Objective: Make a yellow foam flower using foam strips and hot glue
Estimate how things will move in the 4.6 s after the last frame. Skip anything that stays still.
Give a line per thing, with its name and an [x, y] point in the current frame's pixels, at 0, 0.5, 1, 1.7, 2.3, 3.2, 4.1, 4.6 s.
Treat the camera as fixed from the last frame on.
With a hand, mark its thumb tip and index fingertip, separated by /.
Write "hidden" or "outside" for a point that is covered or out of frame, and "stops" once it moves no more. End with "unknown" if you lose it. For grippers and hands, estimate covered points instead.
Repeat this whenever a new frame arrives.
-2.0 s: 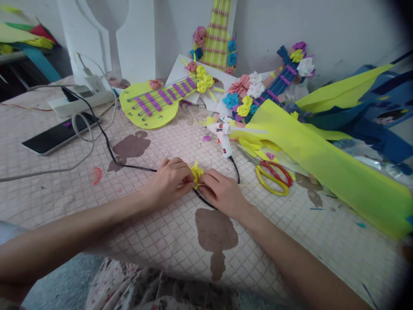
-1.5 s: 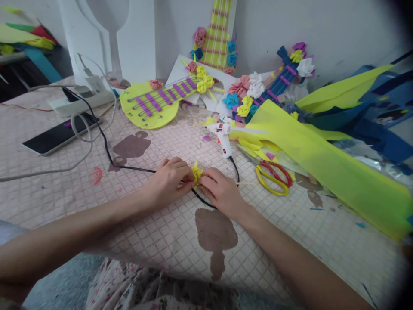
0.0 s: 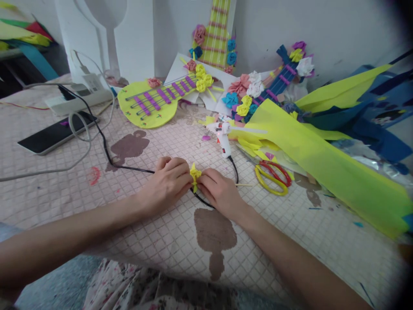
right hand: [199, 185]/[197, 185] [198, 185]/[197, 185] [199, 185]/[198, 183] [198, 184]/[198, 185] [197, 184]/[197, 185] [193, 190]/[189, 192] [198, 187]/[195, 183] [201, 185]/[199, 182]

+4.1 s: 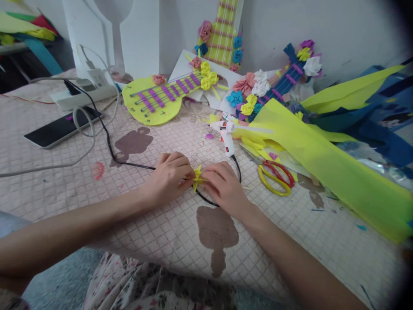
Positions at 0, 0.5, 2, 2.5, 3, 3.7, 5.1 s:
yellow foam flower: [197, 177] [198, 176] [196, 176] [195, 169] stops
white hot glue gun: [226, 133] [226, 133] [226, 133] [232, 130] [242, 170] [233, 178] [235, 175]
thin wooden stick: [223, 184] [222, 182] [232, 149] stops
left hand: [194, 178]/[192, 180] [194, 178]/[192, 181] [191, 178]/[192, 179] [187, 172]/[192, 173] [186, 168]/[191, 173] [185, 168]/[192, 173] [190, 171]/[191, 171]
right hand: [201, 185]/[198, 181] [204, 183]/[202, 180] [239, 156]/[243, 151] [225, 142]/[229, 147] [235, 187]/[233, 186] [230, 192]/[231, 194] [232, 189]/[231, 190]

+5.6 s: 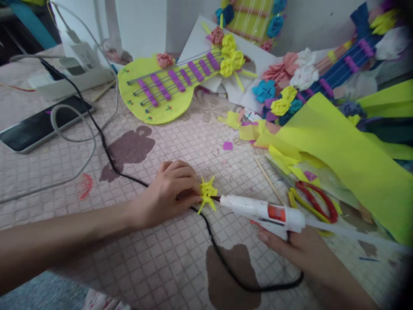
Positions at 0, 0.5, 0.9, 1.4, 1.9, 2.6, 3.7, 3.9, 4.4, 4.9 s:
white hot glue gun: [266, 215] [284, 206] [265, 165] [253, 150] stops
thin wooden stick: [268, 180] [268, 180] [268, 180] [268, 180] [268, 180] [268, 180] [268, 180] [268, 180] [268, 180] [292, 225]
left hand: [202, 197]/[202, 197] [202, 197]/[200, 197] [202, 195]/[199, 195] [202, 194]/[198, 194] [202, 193]/[198, 193] [202, 195]/[197, 188] [201, 190]/[199, 178] [201, 189]/[199, 178] [196, 181]/[197, 172] [202, 165]/[201, 163]
right hand: [257, 229]/[252, 224] [272, 226]/[265, 217] [254, 181]/[253, 182] [250, 172]/[258, 152] [230, 199]/[233, 190] [213, 193]/[216, 179] [212, 191]/[214, 177] [215, 189]/[216, 177] [225, 192]/[225, 184] [263, 203]/[261, 207]

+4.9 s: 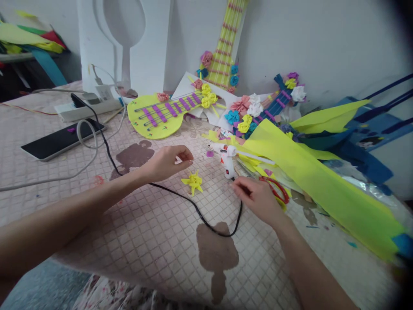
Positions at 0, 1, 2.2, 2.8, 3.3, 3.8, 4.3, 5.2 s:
thin wooden stick: [248, 193] [250, 192] [214, 193] [213, 192] [213, 192] [213, 192] [212, 192] [209, 191]
left hand: [191, 163]/[190, 163] [186, 180]/[183, 175] [187, 172]/[186, 171] [187, 172]/[188, 172] [191, 173]/[191, 176] [189, 172]/[191, 171] [193, 187]/[195, 184] [196, 187]/[198, 190]
right hand: [233, 186]/[233, 191] [260, 198]/[264, 202] [221, 197]/[217, 197] [217, 195]/[214, 195] [217, 196]/[214, 196] [217, 194]/[214, 196] [216, 194]/[212, 196] [213, 193]/[210, 194]

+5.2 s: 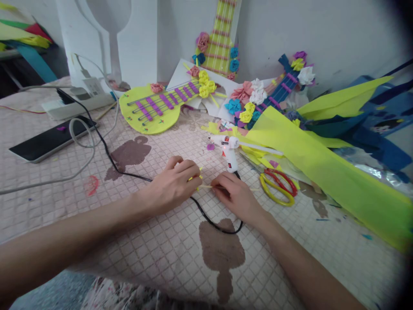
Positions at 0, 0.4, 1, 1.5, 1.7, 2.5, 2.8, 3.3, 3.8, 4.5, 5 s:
thin wooden stick: [211, 187] [212, 187] [211, 186] [212, 186] [211, 186] [202, 190] [203, 188] [204, 184] [204, 183] [219, 185] [219, 184]
left hand: [197, 183]/[199, 186] [189, 177]/[191, 175] [184, 172]/[186, 172] [187, 178]/[189, 177] [190, 189]/[190, 182] [181, 184]/[183, 184] [184, 185]/[184, 182] [190, 182]/[192, 183] [193, 184]/[192, 185] [194, 182]/[191, 185] [197, 184]/[193, 185]
right hand: [215, 189]/[212, 190] [215, 189]/[212, 190] [215, 188]/[213, 190] [215, 188]/[212, 190] [215, 188]/[212, 190] [208, 193]/[205, 195] [209, 191]/[206, 193] [209, 187]/[206, 188] [208, 186]/[205, 187] [204, 185]/[202, 183] [201, 185]/[200, 185]

